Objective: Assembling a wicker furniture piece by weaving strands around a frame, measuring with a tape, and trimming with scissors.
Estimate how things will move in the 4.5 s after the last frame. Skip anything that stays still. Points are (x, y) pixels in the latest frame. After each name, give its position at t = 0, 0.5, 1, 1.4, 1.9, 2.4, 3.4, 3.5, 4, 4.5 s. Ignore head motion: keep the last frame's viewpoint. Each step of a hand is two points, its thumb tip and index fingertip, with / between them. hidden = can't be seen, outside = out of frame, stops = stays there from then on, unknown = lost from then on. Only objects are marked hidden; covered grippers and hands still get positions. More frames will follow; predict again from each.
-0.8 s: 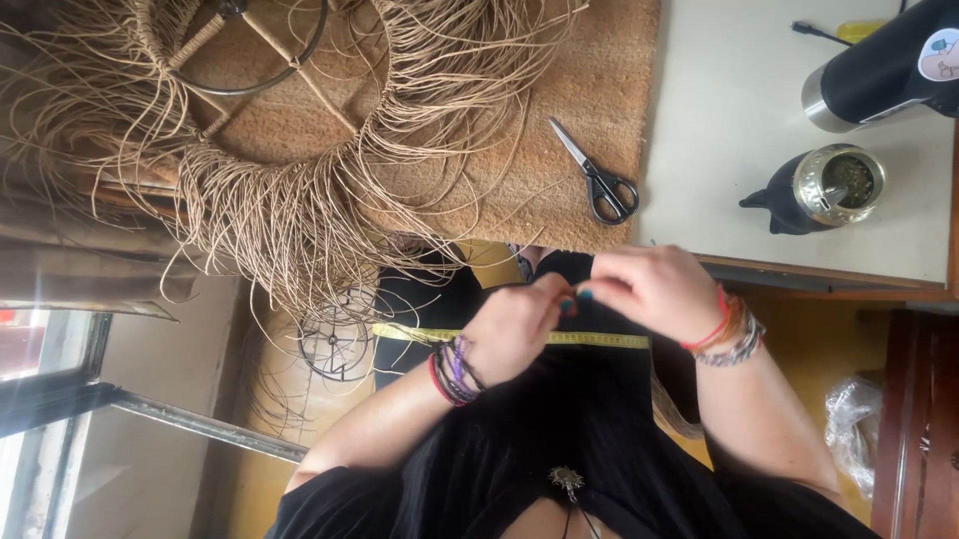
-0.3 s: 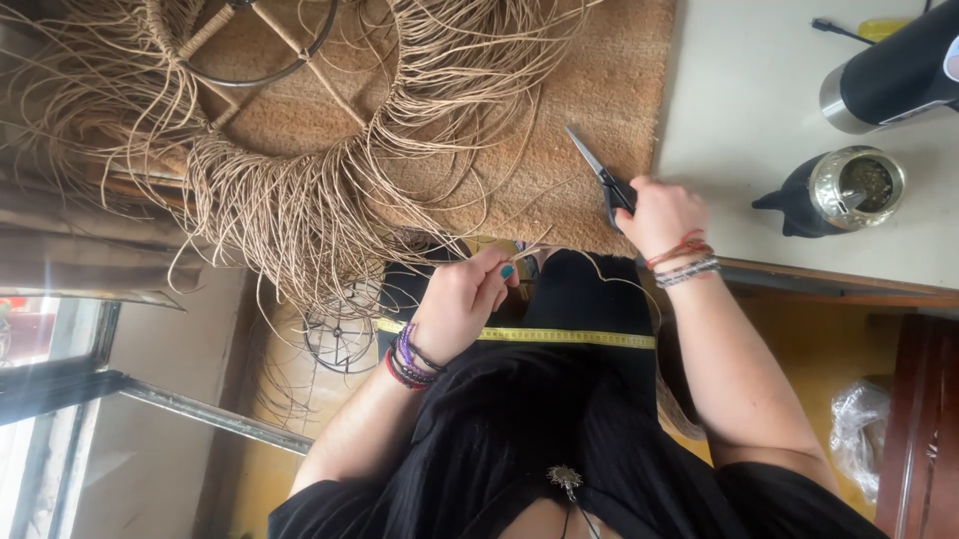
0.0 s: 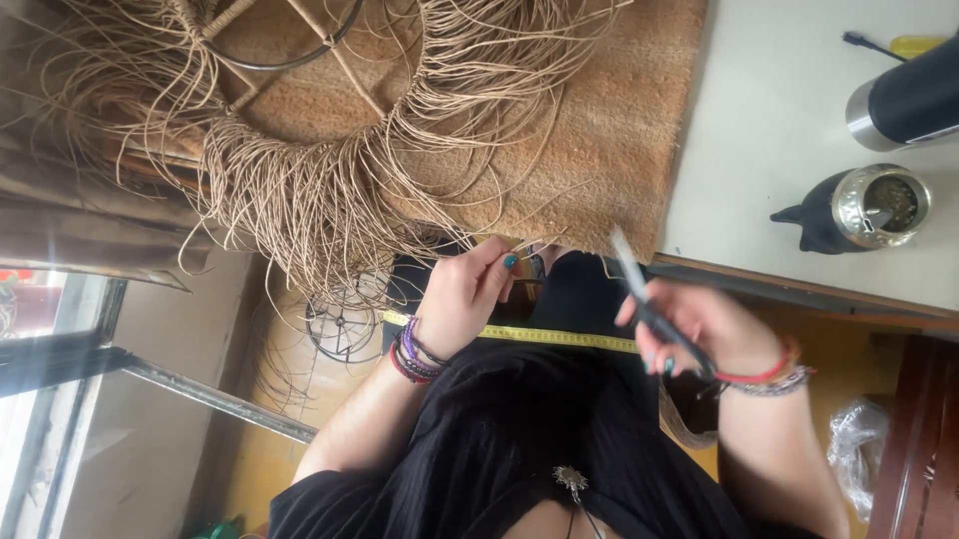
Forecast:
black-handled scissors: (649, 313) (596, 318) (594, 330) (644, 200) (633, 202) stops
small bunch of wicker strands: (530, 250) (568, 291) (568, 318) (556, 291) (538, 248) (565, 245) (582, 318) (601, 335) (504, 284) (596, 324)
left hand: (508, 256)/(514, 272) (542, 303)/(547, 302) (552, 336)/(555, 359) (541, 309)/(547, 327) (530, 265)/(549, 277) (558, 255)/(580, 246) (532, 312)/(534, 240) (595, 341)/(603, 265) (261, 287)/(264, 269) (546, 331)/(558, 316)
right hand: (656, 313)/(631, 306) (580, 370)/(574, 329) (583, 381)/(582, 360) (630, 258)/(653, 207) (600, 273)/(581, 289) (572, 270)/(554, 270) (606, 317)/(600, 322) (605, 317)/(600, 321) (715, 314)/(694, 321) (629, 335)/(624, 332)

